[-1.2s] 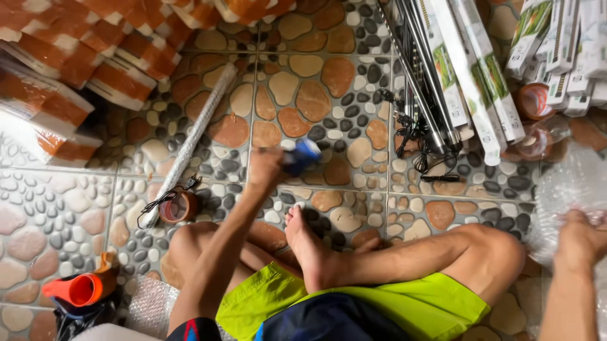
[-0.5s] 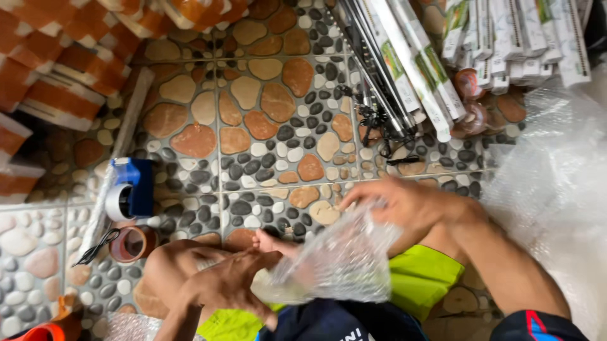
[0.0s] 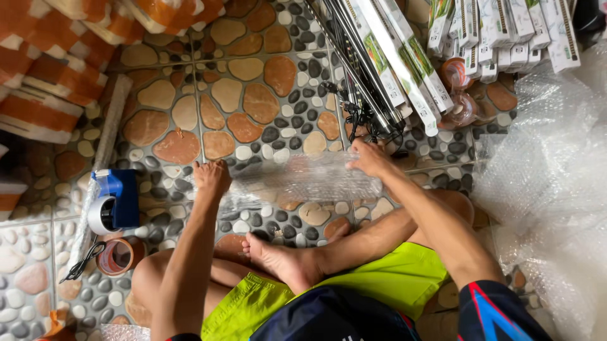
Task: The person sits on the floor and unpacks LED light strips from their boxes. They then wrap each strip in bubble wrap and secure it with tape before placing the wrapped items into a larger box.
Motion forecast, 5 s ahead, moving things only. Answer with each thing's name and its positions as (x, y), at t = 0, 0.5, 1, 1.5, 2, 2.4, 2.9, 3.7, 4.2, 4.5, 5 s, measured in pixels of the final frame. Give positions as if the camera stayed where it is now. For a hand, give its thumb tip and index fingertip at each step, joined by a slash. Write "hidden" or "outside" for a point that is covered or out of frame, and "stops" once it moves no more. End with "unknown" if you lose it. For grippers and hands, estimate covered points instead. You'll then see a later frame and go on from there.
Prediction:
bubble wrap sheet: (299, 182) (285, 177) (279, 190) (279, 190) (279, 190) (279, 190) (279, 190) (284, 179) (285, 178) (286, 188) (288, 184)
black LED light strip with cord: hidden (352, 62) (318, 137) (279, 224) (288, 201) (292, 193) (282, 197) (290, 193) (291, 189) (292, 196) (294, 190)
left hand: (232, 177)/(222, 163) (265, 189)/(232, 168) (332, 126)/(330, 101) (211, 273)/(214, 249) (176, 223)/(174, 228) (185, 208)/(182, 212) (279, 204)/(275, 192) (282, 189)/(278, 189) (280, 187)/(266, 189) (283, 206)/(265, 198) (279, 191)/(261, 189)
right hand: (347, 170)/(353, 155) (371, 120)/(383, 107) (336, 198)/(321, 183) (359, 190)/(350, 180) (329, 201)/(334, 190) (326, 198)/(332, 185) (321, 199)/(327, 187) (317, 188)/(314, 186) (344, 190)/(351, 180) (349, 193)/(357, 184) (349, 177)/(363, 175)

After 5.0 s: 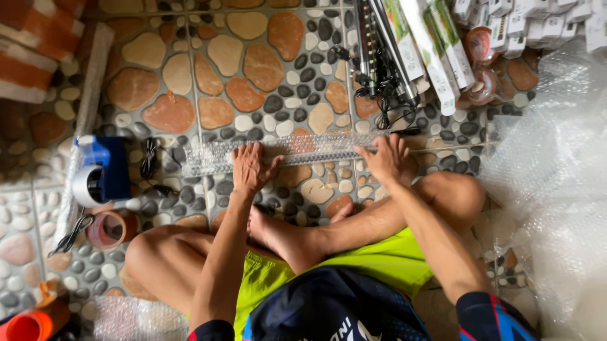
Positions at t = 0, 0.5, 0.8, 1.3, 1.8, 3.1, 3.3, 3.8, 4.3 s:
blue tape dispenser: (102, 170) (102, 170) (102, 170) (102, 170) (172, 152) (285, 152) stops
bubble wrap sheet: (296, 152) (278, 145) (245, 184) outside outside (260, 241) (260, 259) (225, 250) (227, 255)
black LED light strip with cord: (298, 158) (278, 151) (269, 181) (76, 208) (93, 219) (264, 200) (265, 210) (238, 215) (239, 216)
left hand: (282, 159)/(262, 156) (280, 157)/(278, 146) (262, 194)/(253, 178) (118, 221)/(116, 239) (123, 226)/(120, 243) (281, 244)/(277, 239) (278, 263)/(275, 259) (261, 226)/(252, 231) (263, 224)/(257, 228)
right hand: (357, 147)/(372, 145) (305, 155)/(310, 136) (295, 177)/(295, 159) (79, 119)/(63, 109) (207, 157)/(191, 131) (258, 128)/(278, 108) (268, 130)/(265, 111) (302, 153)/(305, 144) (315, 163)/(322, 163)

